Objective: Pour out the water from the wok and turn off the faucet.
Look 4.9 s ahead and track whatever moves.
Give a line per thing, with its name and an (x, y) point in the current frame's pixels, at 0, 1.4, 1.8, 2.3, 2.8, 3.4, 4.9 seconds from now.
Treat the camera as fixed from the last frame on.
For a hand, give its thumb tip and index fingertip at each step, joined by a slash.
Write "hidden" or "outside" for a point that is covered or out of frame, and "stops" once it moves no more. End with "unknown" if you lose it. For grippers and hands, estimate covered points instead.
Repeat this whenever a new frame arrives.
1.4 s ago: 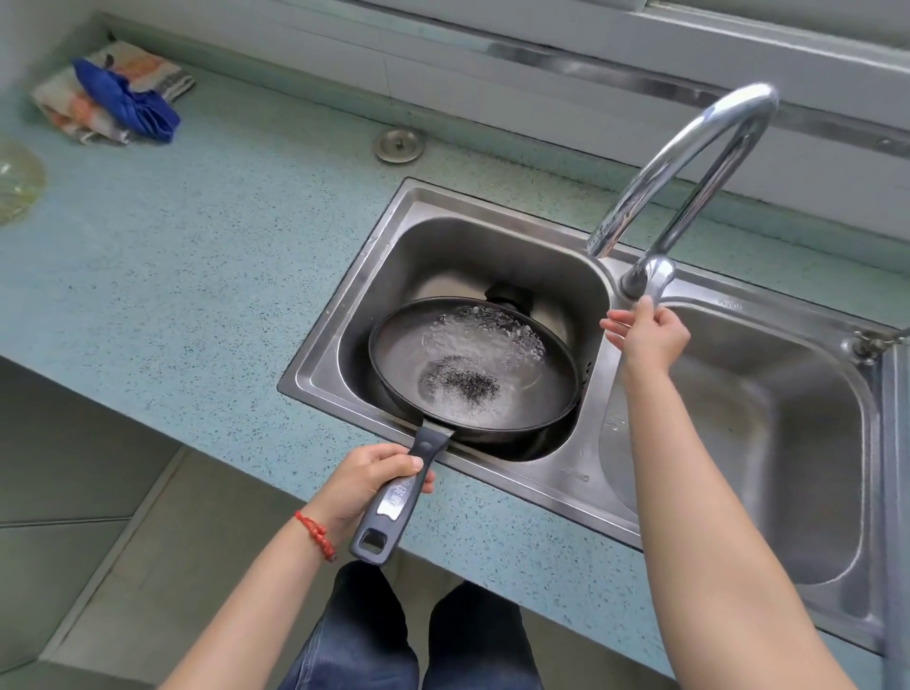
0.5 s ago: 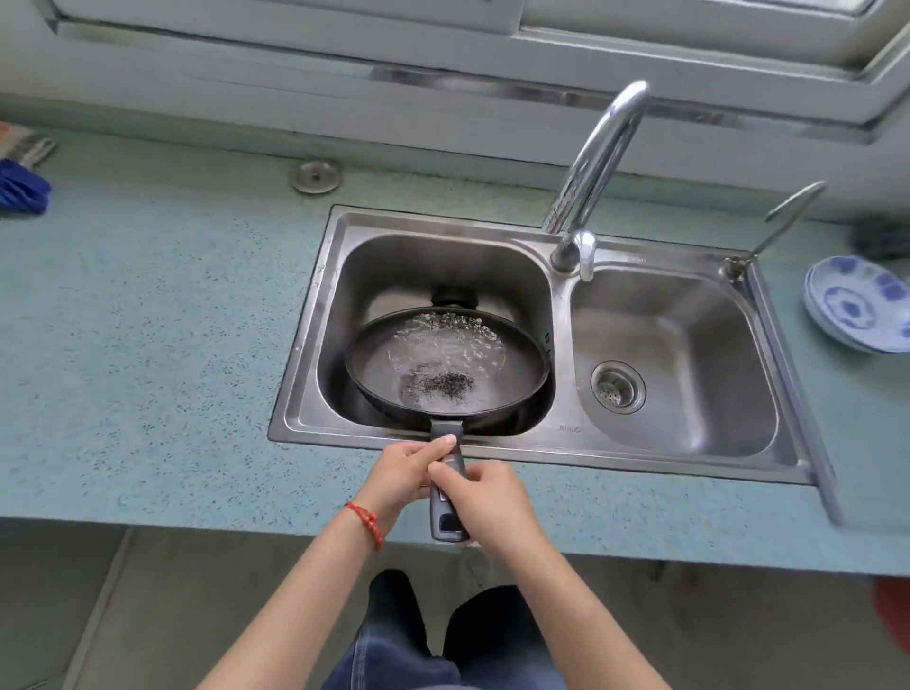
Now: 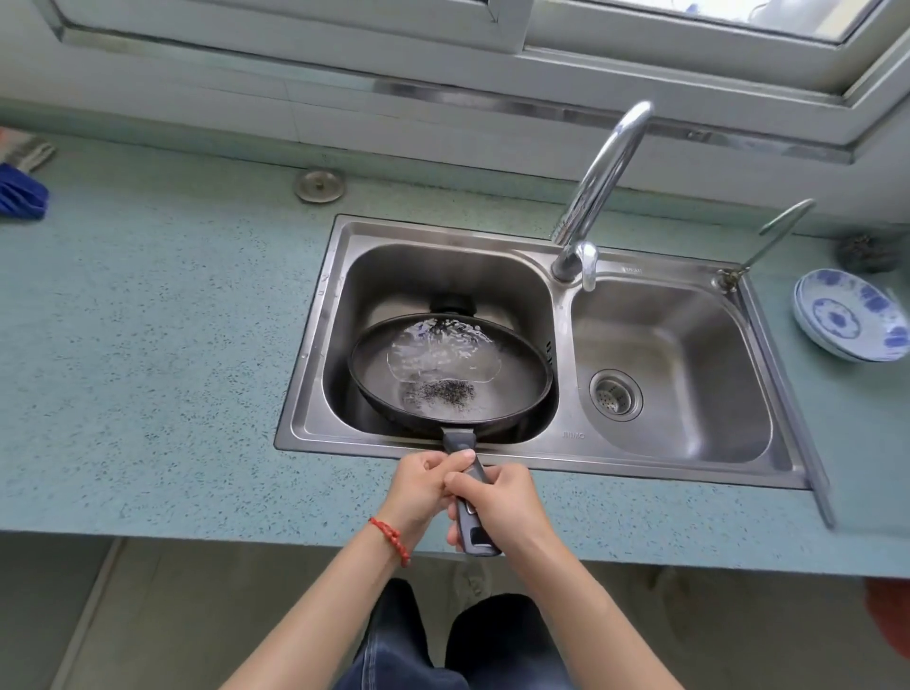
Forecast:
black wok with long handle: (449, 370) (409, 324) (392, 290) (402, 232) (410, 227) (424, 256) (449, 281)
left hand: (473, 452)/(466, 476) (481, 475)/(481, 489) (475, 469)/(472, 480) (488, 443)/(479, 452) (494, 433)/(498, 433) (491, 447)/(483, 455) (491, 446)/(480, 459)
right hand: (448, 483)/(452, 500) (471, 551)/(472, 565) (468, 554)/(468, 553) (471, 530)/(466, 516) (486, 547)/(486, 539) (483, 544)/(479, 545) (476, 556)/(479, 558)

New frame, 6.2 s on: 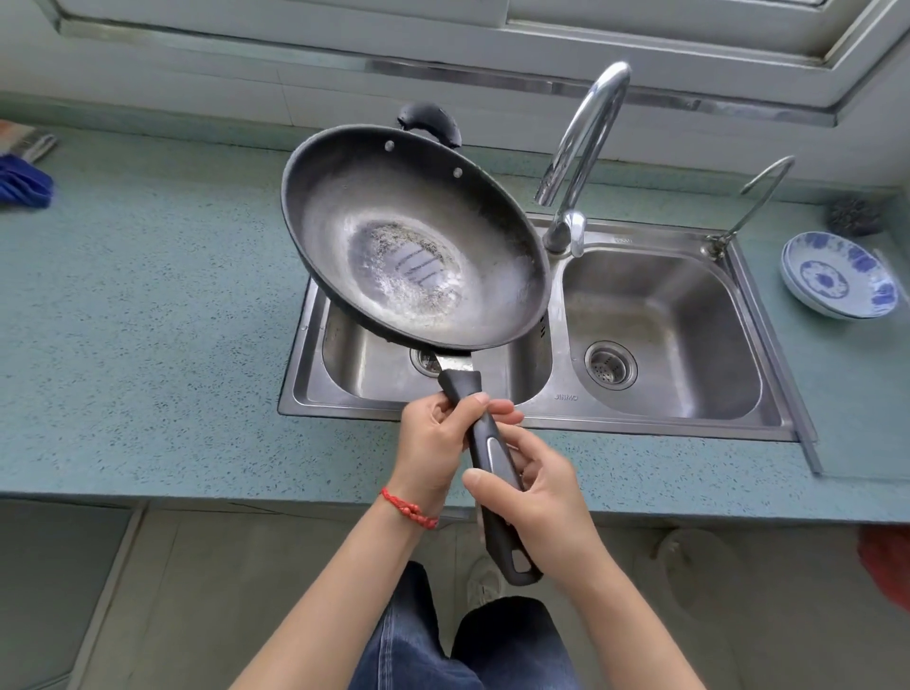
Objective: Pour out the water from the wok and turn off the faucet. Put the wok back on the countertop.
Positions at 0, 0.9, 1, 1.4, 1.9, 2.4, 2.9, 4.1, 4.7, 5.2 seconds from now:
black wok with long handle: (417, 242) (394, 253) (392, 258) (367, 319) outside hidden hidden hidden hidden hidden
left hand: (485, 393)/(510, 407) (459, 411)/(465, 428) (461, 412)/(469, 429) (475, 451)/(493, 465) (326, 689)/(360, 682) outside outside outside outside outside
right hand: (463, 477)/(466, 444) (429, 488)/(442, 483) (438, 492)/(452, 488) (487, 550)/(505, 546) outside outside unknown

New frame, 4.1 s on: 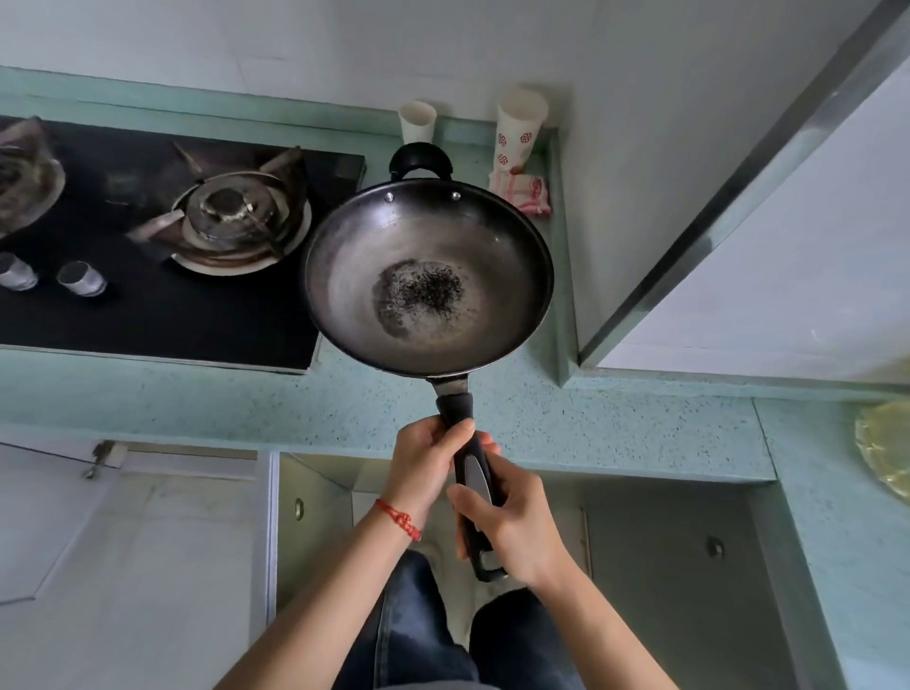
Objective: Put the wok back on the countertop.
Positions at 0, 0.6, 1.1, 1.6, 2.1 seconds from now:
black wok with long handle: (428, 277) (442, 255) (443, 244) stops
left hand: (472, 421)/(483, 435) (485, 386)/(498, 397) (506, 366)/(516, 376) (541, 343)/(553, 352) (546, 334)/(547, 354)
right hand: (456, 485)/(466, 494) (477, 435)/(490, 439) (504, 412)/(513, 415) (551, 384)/(545, 380) (563, 373)/(559, 375)

